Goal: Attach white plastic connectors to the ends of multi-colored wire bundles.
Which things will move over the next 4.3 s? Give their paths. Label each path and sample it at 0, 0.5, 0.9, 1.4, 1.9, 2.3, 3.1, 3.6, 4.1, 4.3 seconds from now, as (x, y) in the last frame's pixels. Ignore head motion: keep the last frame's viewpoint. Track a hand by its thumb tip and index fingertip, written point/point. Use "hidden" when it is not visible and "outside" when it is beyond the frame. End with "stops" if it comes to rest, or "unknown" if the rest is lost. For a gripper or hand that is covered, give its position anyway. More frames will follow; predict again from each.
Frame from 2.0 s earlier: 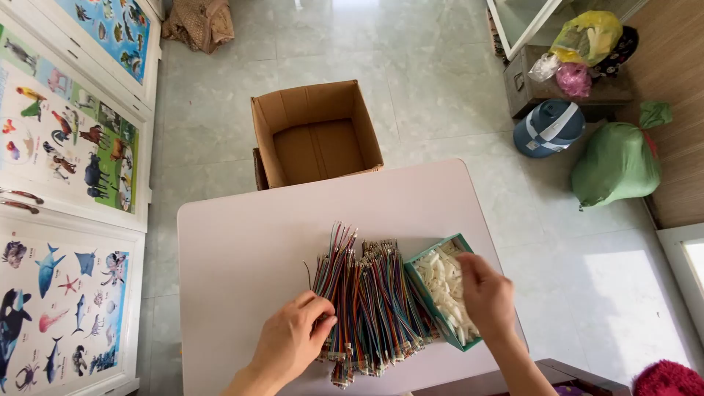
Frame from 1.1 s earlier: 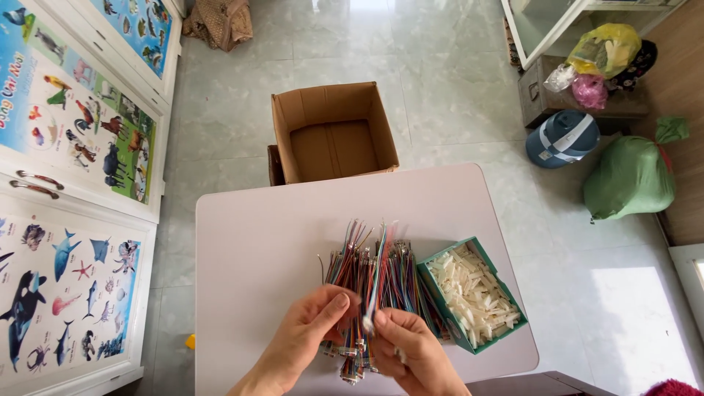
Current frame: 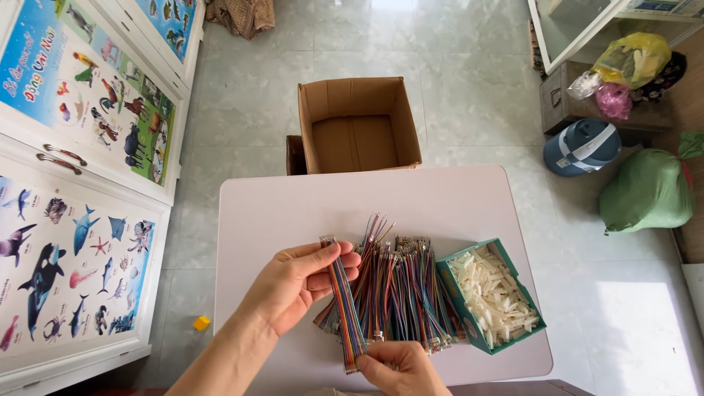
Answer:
multi-colored wire bundle: (345, 305) (354, 351) (354, 355) (357, 357) (356, 357) (357, 357) (348, 329) (335, 305) (336, 310) (330, 317)
handful of white plastic connectors: hidden (408, 331) (411, 333) (408, 333) (405, 338) hidden hidden (394, 298) (402, 305) (399, 309)
left hand: (332, 252)/(347, 248) (381, 321)/(385, 328) (383, 320)/(389, 325) (385, 328)/(388, 338) (384, 321)/(386, 341) (383, 323)/(389, 336) (382, 302)/(382, 310) (370, 270)/(383, 269) (376, 284)/(384, 287) (379, 295)/(384, 301)
right hand: (363, 365)/(352, 366) (384, 288)/(370, 301) (398, 287)/(371, 299) (393, 293)/(377, 308) (386, 296)/(372, 303) (383, 298)/(368, 303) (395, 276)/(384, 280) (398, 273)/(376, 264) (391, 274)/(374, 265) (389, 285)/(380, 270)

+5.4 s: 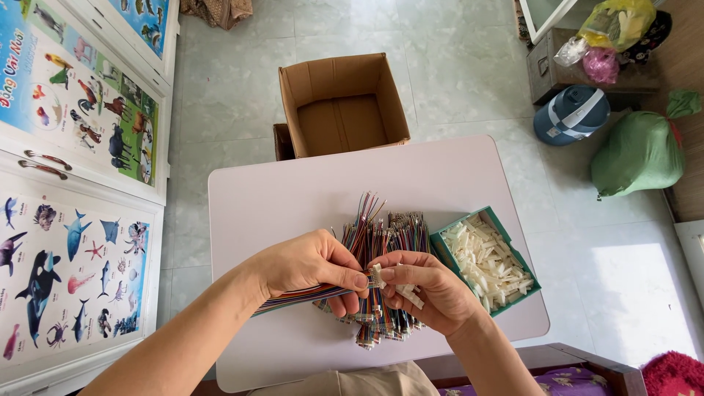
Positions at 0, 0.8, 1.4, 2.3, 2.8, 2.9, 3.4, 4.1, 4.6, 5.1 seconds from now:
multi-colored wire bundle: (310, 294) (308, 300) (306, 300) (304, 317) (309, 299) (309, 298) (307, 319) (303, 286) (305, 285) (277, 226)
handful of white plastic connectors: (408, 294) (411, 298) (412, 300) (403, 289) (406, 283) (404, 282) (403, 286) (410, 307) (405, 306) (432, 302)
white plastic connector: (376, 275) (375, 278) (372, 278) (371, 290) (373, 278) (372, 277) (369, 286) (374, 277) (368, 272) (311, 200)
left hand: (365, 288)/(360, 297) (362, 292)/(357, 296) (361, 290)/(355, 297) (358, 302)/(353, 319) (355, 293)/(343, 310) (354, 290)/(346, 308) (360, 296)/(348, 313) (354, 303)/(346, 290) (348, 290)/(345, 287) (350, 270)/(328, 270)
right hand: (389, 275)/(377, 265) (385, 278)/(377, 269) (381, 277)/(374, 270) (373, 293)/(369, 289) (379, 281)/(378, 277) (377, 280)/(373, 276) (375, 288)/(372, 283) (381, 278)/(376, 274) (378, 272)/(370, 269) (413, 265)/(400, 263)

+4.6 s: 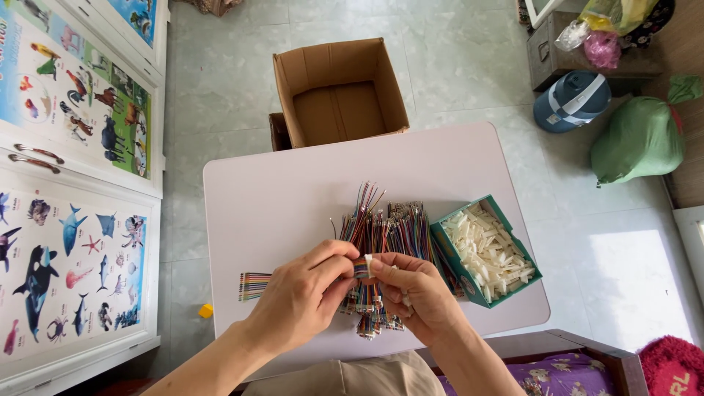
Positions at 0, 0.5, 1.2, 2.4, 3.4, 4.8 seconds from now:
multi-colored wire bundle: (305, 279) (274, 219) stops
multi-colored wire bundle: hidden hidden (350, 253) (388, 235) (352, 245) (356, 264)
handful of white plastic connectors: (406, 298) (433, 294) hidden (423, 285) (406, 302) hidden
white plastic connector: (368, 265) (309, 192) stops
left hand: (349, 283)/(346, 281) (349, 263)/(328, 264) (338, 269)/(368, 276) (356, 249)/(352, 231) (356, 235)/(367, 237) (357, 251)/(370, 256)
right hand: (378, 265)/(371, 262) (413, 257)/(400, 256) (352, 288)/(367, 304) (393, 280)/(385, 283) (373, 305)/(374, 314) (366, 327)/(362, 337)

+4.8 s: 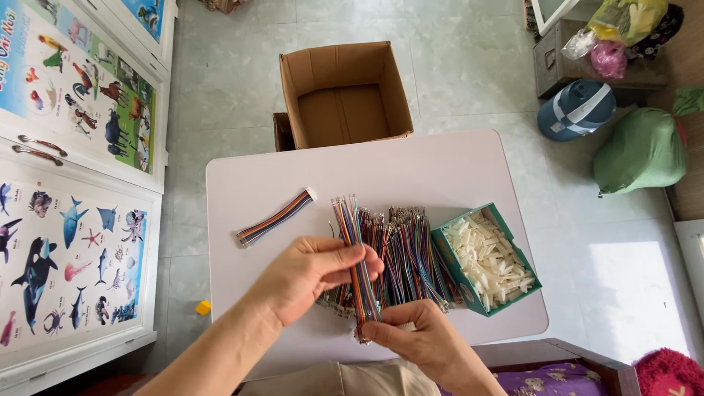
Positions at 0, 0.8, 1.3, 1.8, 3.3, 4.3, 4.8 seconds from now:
multi-colored wire bundle: (357, 267) (347, 326) (348, 331) (346, 327) (338, 329) (337, 315) (328, 327)
handful of white plastic connectors: hidden (425, 303) (422, 308) (425, 312) hidden hidden (402, 304)
left hand: (359, 255)/(372, 260) (388, 289)/(395, 291) (385, 289)/(394, 295) (383, 293)/(387, 299) (375, 290)/(380, 294) (379, 277)/(386, 294) (371, 304)/(376, 315)
right hand: (366, 331)/(361, 341) (403, 256)/(381, 268) (406, 251)/(384, 273) (406, 262)/(408, 287) (394, 262)/(386, 295) (386, 253)/(371, 260) (395, 290)/(378, 256)

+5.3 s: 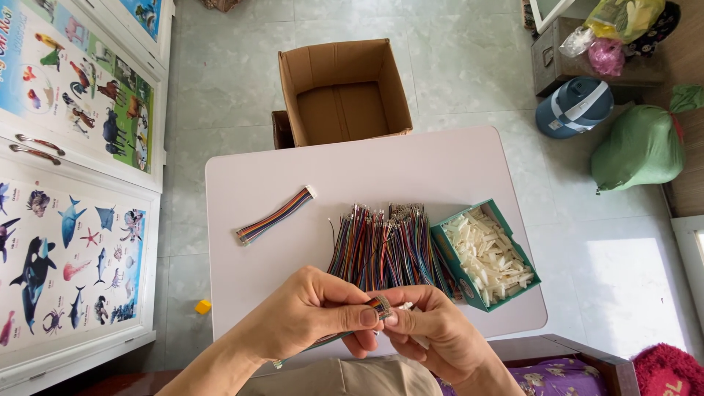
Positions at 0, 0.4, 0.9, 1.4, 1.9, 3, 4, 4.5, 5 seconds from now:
multi-colored wire bundle: (329, 334) (337, 338) (336, 339) (320, 338) (316, 337) (313, 333) (311, 341) (311, 337) (312, 350)
handful of white plastic connectors: (414, 324) (411, 321) (417, 324) (430, 318) (429, 315) (429, 314) (425, 305) (427, 309) (418, 309)
white plastic connector: hidden hidden hidden (396, 316) (393, 314) (388, 313) (388, 315) (387, 322) (379, 312)
left hand: (374, 318)/(381, 326) (385, 333)/(390, 344) (387, 339)/(386, 352) (377, 333)/(372, 347) (375, 331)/(370, 344) (369, 335)/(365, 344) (372, 338)/(365, 348) (371, 334)/(368, 345) (371, 329)/(366, 344)
right hand: (387, 317)/(371, 306) (390, 323)/(377, 308) (403, 326)/(377, 311) (408, 318)/(392, 301) (403, 316)/(391, 300) (398, 315)/(386, 302) (394, 321)/(387, 306) (394, 328)/(386, 313) (381, 319)/(379, 312)

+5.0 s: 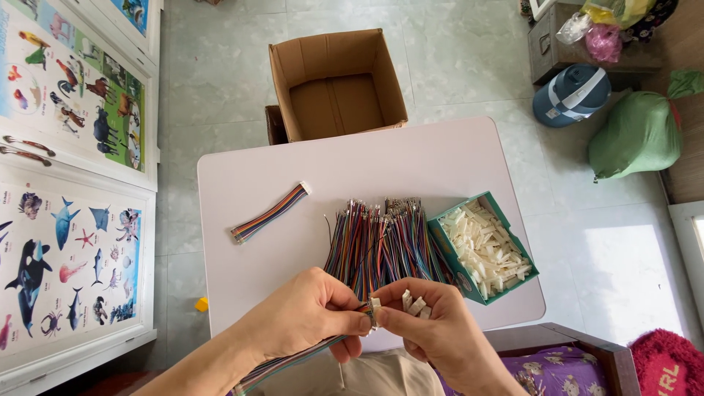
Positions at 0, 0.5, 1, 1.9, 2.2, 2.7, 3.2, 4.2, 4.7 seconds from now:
multi-colored wire bundle: (307, 352) (305, 339) (303, 329) (284, 210) (294, 214) stops
multi-colored wire bundle: hidden hidden hidden hidden hidden (365, 296) (361, 250) (360, 288) (355, 342)
handful of white plastic connectors: (416, 305) (413, 311) (415, 300) (447, 298) (441, 303) (431, 311) (419, 321) hidden hidden
white plastic connector: (375, 311) (374, 319) (375, 311) (314, 178) (324, 181) stops
left hand: (369, 327)/(364, 342) (355, 331)/(354, 347) (356, 323)/(334, 336) (313, 225)/(308, 207) (359, 302)/(351, 303) (336, 255)/(386, 284) (386, 303)/(398, 301) (370, 242)/(384, 237) (396, 295)/(406, 292)
right hand: (379, 316)/(377, 309) (375, 325)/(371, 316) (383, 312)/(378, 304) (433, 259)/(419, 253) (398, 288)/(388, 311) (407, 346)/(410, 365) (391, 318)/(394, 332) (380, 354)/(370, 349) (412, 264)/(385, 271)

